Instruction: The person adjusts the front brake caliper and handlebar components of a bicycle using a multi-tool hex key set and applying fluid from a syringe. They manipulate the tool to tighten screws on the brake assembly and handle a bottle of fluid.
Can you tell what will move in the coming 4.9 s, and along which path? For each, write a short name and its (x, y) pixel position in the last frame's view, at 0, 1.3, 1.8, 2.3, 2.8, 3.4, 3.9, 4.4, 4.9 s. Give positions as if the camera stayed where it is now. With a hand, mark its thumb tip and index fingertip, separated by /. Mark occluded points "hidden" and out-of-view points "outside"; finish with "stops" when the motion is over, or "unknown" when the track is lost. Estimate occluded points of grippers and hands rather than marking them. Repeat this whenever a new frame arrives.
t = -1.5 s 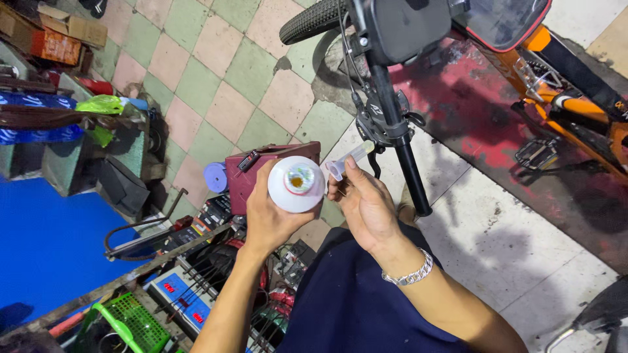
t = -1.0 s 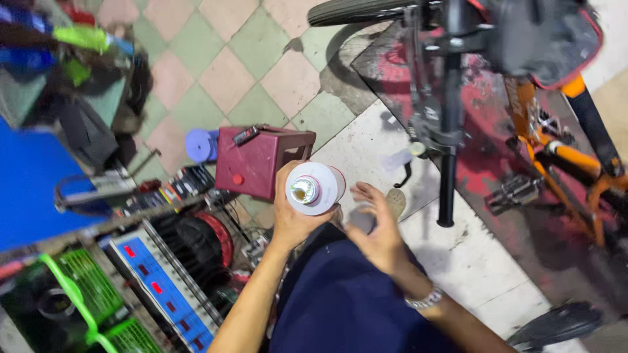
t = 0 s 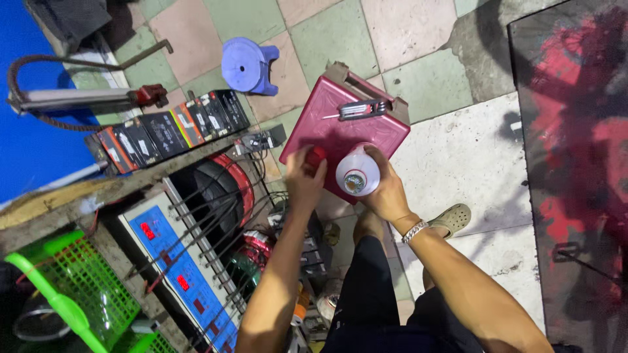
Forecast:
red bottle cap: (315, 157) (343, 176) (337, 173) (344, 174) (345, 182) (354, 189) (362, 196) stops
red and grey folding hex key multi-tool: (361, 110) (361, 110) (361, 110) (361, 110) (361, 110) (361, 110) (371, 116) (504, 168) (566, 331)
left hand: (328, 158)/(314, 140) (341, 163)/(326, 172) (343, 184)/(318, 178) (350, 188)/(348, 175) (344, 192)/(328, 173) (332, 182)/(340, 169) (377, 124)/(384, 99) (510, 204)/(536, 155) (588, 349)/(577, 323)
right hand: (350, 190)/(368, 146) (347, 178)/(361, 143) (343, 176)/(362, 137) (348, 176)/(362, 139) (345, 186)/(358, 141) (341, 188)/(356, 141) (401, 220)/(418, 200) outside outside

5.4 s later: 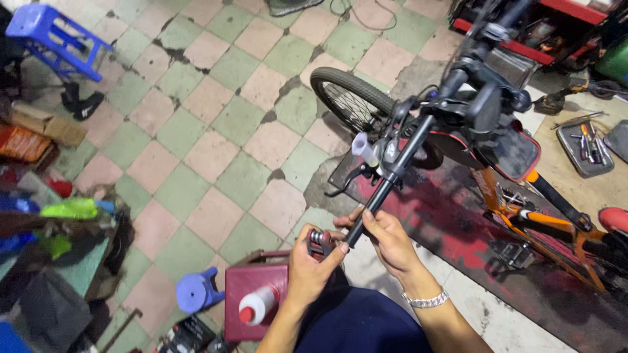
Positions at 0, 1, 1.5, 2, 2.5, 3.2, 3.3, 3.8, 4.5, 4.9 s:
red and grey folding hex key multi-tool: (319, 244) outside outside outside (336, 121) (318, 117) (311, 111) (304, 118) (359, 139) (357, 142)
orange and black bicycle: (466, 142) (507, 113) (513, 136) (398, 123) stops
left hand: (346, 245)/(326, 243) outside outside outside (309, 108)/(325, 93) (322, 92)/(322, 96) (321, 87)/(320, 93) (305, 101)/(314, 100) (356, 128)/(369, 126) (353, 136)/(371, 135)
right hand: (366, 213)/(351, 220) outside outside (400, 26)/(389, 29) (346, 108)/(344, 101) (301, 111)/(321, 116) (300, 100)/(320, 103) (313, 125)/(320, 121) (368, 153)/(371, 140) (365, 156)/(370, 144)

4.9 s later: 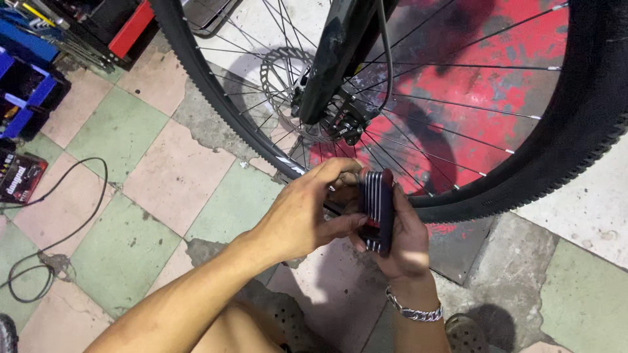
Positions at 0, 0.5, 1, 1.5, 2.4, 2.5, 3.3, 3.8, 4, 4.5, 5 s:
red and grey folding hex key multi-tool: (377, 210) (378, 209) (374, 206) (388, 214) (412, 158) (410, 158) (405, 152) (405, 175) (409, 174) (412, 174) (418, 216)
left hand: (364, 225)/(362, 164) (360, 228)/(364, 156) (361, 226)/(366, 160) (362, 230)/(375, 172) (360, 214)/(360, 204) (361, 209)/(360, 196) (358, 190)/(356, 180) (362, 156)/(354, 136) (362, 147)/(356, 136) (362, 148)/(356, 133) (385, 187)/(382, 168)
right hand: (404, 187)/(363, 177) (407, 185)/(365, 178) (397, 184)/(367, 168) (409, 185)/(380, 172) (394, 144)/(409, 137) (391, 143)/(406, 135) (387, 148)/(406, 134) (380, 157)/(392, 134) (381, 161)/(393, 133) (389, 154)/(400, 128) (443, 181)/(409, 162)

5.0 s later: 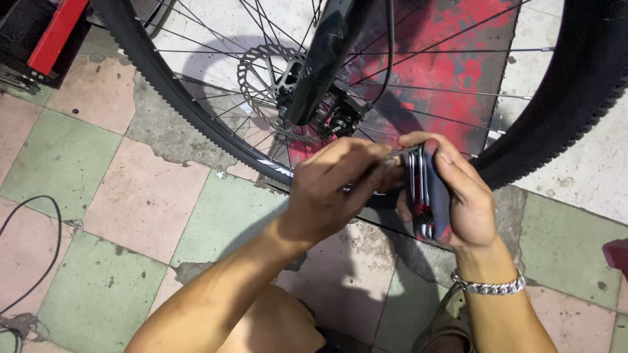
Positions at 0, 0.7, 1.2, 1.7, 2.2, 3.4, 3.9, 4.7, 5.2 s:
red and grey folding hex key multi-tool: (428, 191) (408, 188) (413, 191) (409, 197) (412, 140) (393, 117) (393, 110) (412, 116) (334, 109)
left hand: (392, 168)/(388, 149) (402, 207)/(399, 177) (401, 210)/(401, 177) (394, 197)/(397, 169) (340, 160)/(340, 152) (315, 112)/(293, 76) (313, 113)/(293, 75) (413, 110)/(415, 111) (334, 55)/(370, 99)
right hand: (444, 152)/(406, 139) (424, 144)/(384, 125) (427, 148)/(388, 137) (410, 174)/(374, 150) (390, 138)/(398, 127) (389, 141)/(381, 116) (392, 139)/(372, 117) (373, 123)/(374, 110) unknown

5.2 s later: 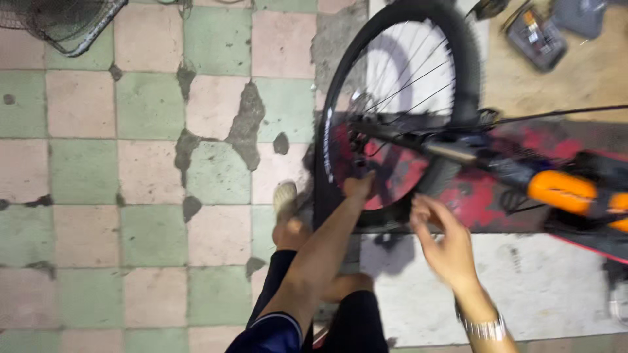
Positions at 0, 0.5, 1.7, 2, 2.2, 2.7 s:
orange and black bicycle: (549, 186) (549, 186) (557, 186) (545, 187) (573, 186) outside

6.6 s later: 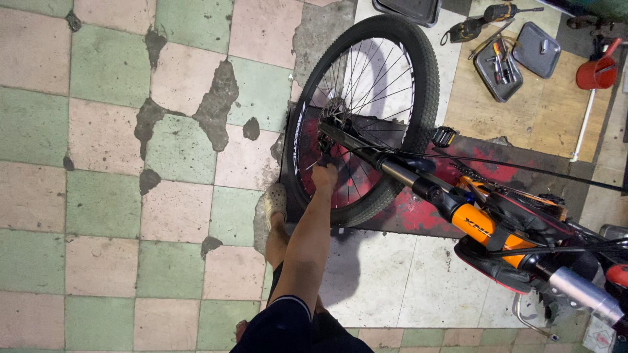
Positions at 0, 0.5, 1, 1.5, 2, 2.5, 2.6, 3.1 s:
red and grey folding hex key multi-tool: (324, 157) (326, 158) (307, 185) (297, 209) (308, 205) (382, 265) (384, 269) (384, 261)
orange and black bicycle: hidden hidden (481, 227) outside outside outside outside outside
left hand: (329, 154)/(318, 153) (330, 156)/(317, 155) (323, 174)/(310, 170) (303, 200)/(301, 200) (317, 223)/(302, 210) (472, 234)/outside (485, 200)/(613, 67) (475, 154)/(530, 115)

